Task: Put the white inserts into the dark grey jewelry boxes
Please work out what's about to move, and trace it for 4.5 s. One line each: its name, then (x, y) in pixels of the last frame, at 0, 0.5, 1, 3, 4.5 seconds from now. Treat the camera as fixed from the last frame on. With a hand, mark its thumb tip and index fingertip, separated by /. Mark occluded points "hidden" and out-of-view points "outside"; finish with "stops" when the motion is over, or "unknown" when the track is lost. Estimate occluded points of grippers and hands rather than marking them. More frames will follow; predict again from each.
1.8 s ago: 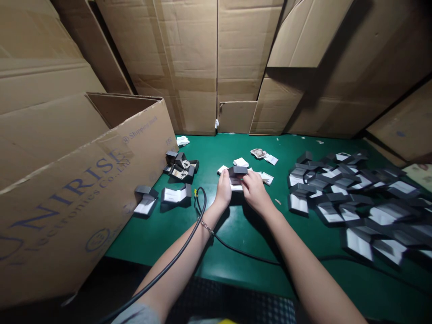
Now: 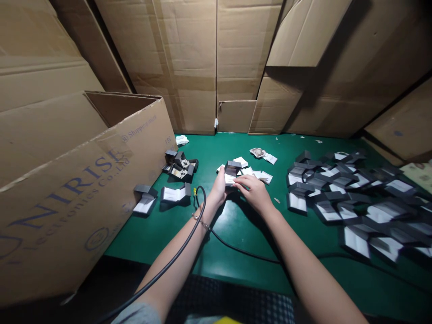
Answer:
dark grey jewelry box: (231, 175) (231, 175) (231, 174) (239, 179) (239, 193)
white folded paper insert: (230, 180) (230, 180) (230, 180) (247, 173) (239, 180)
right hand: (235, 182)/(230, 183) (235, 183)/(230, 183) (234, 184)/(230, 184) (253, 171)/(248, 166) (241, 178)/(242, 181)

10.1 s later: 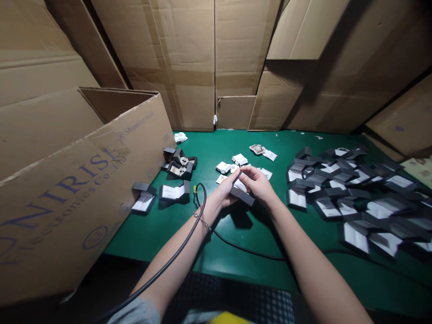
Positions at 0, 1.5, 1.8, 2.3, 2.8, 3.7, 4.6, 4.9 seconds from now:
dark grey jewelry box: (242, 190) (244, 186) (245, 186) (239, 180) (229, 173) (252, 174) (205, 163) (208, 163)
white folded paper insert: (240, 184) (240, 176) (242, 177) (237, 173) (225, 166) (243, 180) (223, 180) (225, 182)
left hand: (240, 169)/(244, 174) (248, 184)/(244, 170) (251, 186)/(245, 170) (248, 178)/(242, 169) (234, 168)/(228, 164) (250, 187)/(248, 179) (215, 160)/(214, 160) (216, 161)/(216, 163)
right hand: (238, 175)/(239, 171) (241, 171)/(239, 176) (247, 166)/(238, 174) (251, 164)/(237, 172) (242, 176)/(238, 162) (250, 171)/(253, 162) (229, 190)/(223, 179) (226, 194)/(228, 190)

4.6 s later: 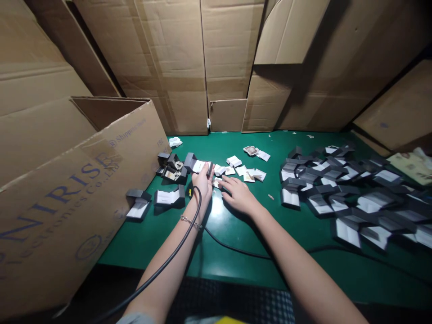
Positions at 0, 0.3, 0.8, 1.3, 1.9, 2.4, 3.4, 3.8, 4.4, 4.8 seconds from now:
dark grey jewelry box: (198, 167) (202, 166) (207, 167) (218, 170) (227, 172) (236, 179) (235, 176) (236, 178) (242, 180) (239, 179)
white folded paper insert: (218, 183) (220, 185) (231, 177) (243, 169) (239, 169) (236, 172) (234, 171) (235, 172) (242, 189) (239, 188)
left hand: (209, 163)/(207, 164) (210, 164)/(210, 166) (215, 166)/(214, 167) (225, 170)/(225, 170) (233, 176)/(233, 173) (241, 180)/(238, 173) (238, 177)/(234, 168) (240, 180)/(236, 169) (245, 186)/(244, 174) (241, 178)/(241, 170)
right hand: (224, 192)/(218, 182) (221, 197)/(223, 193) (234, 179)/(232, 176) (242, 172)/(243, 167) (240, 170)/(244, 166) (239, 171)/(241, 171) (239, 171)/(240, 175) (240, 171)/(241, 174) (238, 173)/(238, 170) (235, 179)/(233, 171)

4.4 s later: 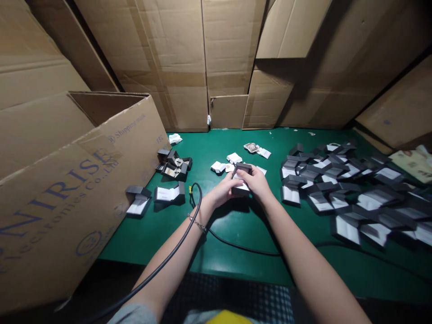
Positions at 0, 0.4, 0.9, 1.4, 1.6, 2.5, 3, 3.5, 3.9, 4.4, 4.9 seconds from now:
dark grey jewelry box: (242, 177) (239, 176) (239, 176) (238, 177) (240, 177) (241, 178) (242, 179) (246, 180) (256, 198) (294, 225) (319, 215)
white folded paper insert: (242, 186) (239, 185) (239, 185) (236, 184) (240, 186) (241, 187) (242, 184) (243, 185) (254, 205) (289, 228) (314, 219)
left hand: (245, 183)/(245, 171) (241, 175)/(241, 167) (239, 173)/(239, 167) (238, 177)/(239, 172) (240, 184)/(242, 173) (241, 186)/(243, 178) (242, 181)/(244, 177) (228, 166)/(241, 171) (232, 167)/(239, 174) (246, 182)/(250, 189) (246, 181)/(249, 190)
right hand: (238, 170)/(238, 167) (235, 176)/(233, 168) (237, 177)/(233, 168) (235, 174)/(233, 170) (238, 173)/(235, 171) (242, 173)/(237, 171) (240, 170)/(240, 164) (251, 172)/(246, 167) (260, 189)/(253, 184) (298, 215)/(295, 207) (328, 207)/(328, 197)

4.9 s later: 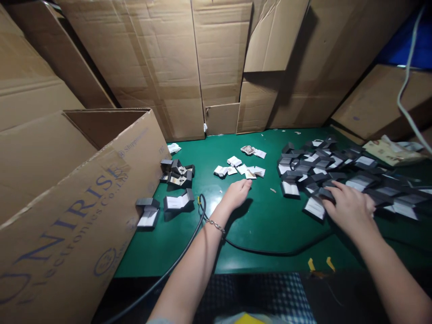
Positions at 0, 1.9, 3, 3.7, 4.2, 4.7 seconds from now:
dark grey jewelry box: (177, 179) (230, 169) (233, 176) (238, 176) (241, 179) (236, 176)
white folded paper insert: (254, 170) (254, 170) (255, 170) (239, 184) hidden hidden
left hand: (251, 181)/(254, 189) (233, 167)/(240, 170) (225, 168)/(237, 168) (232, 168)/(239, 168) (234, 170)/(241, 170) (228, 168)/(237, 170)
right hand: (325, 196)/(323, 187) (242, 180)/(234, 178) (259, 172)/(257, 175) (241, 182)/(237, 184) (240, 185)/(237, 186) (238, 185)/(235, 188)

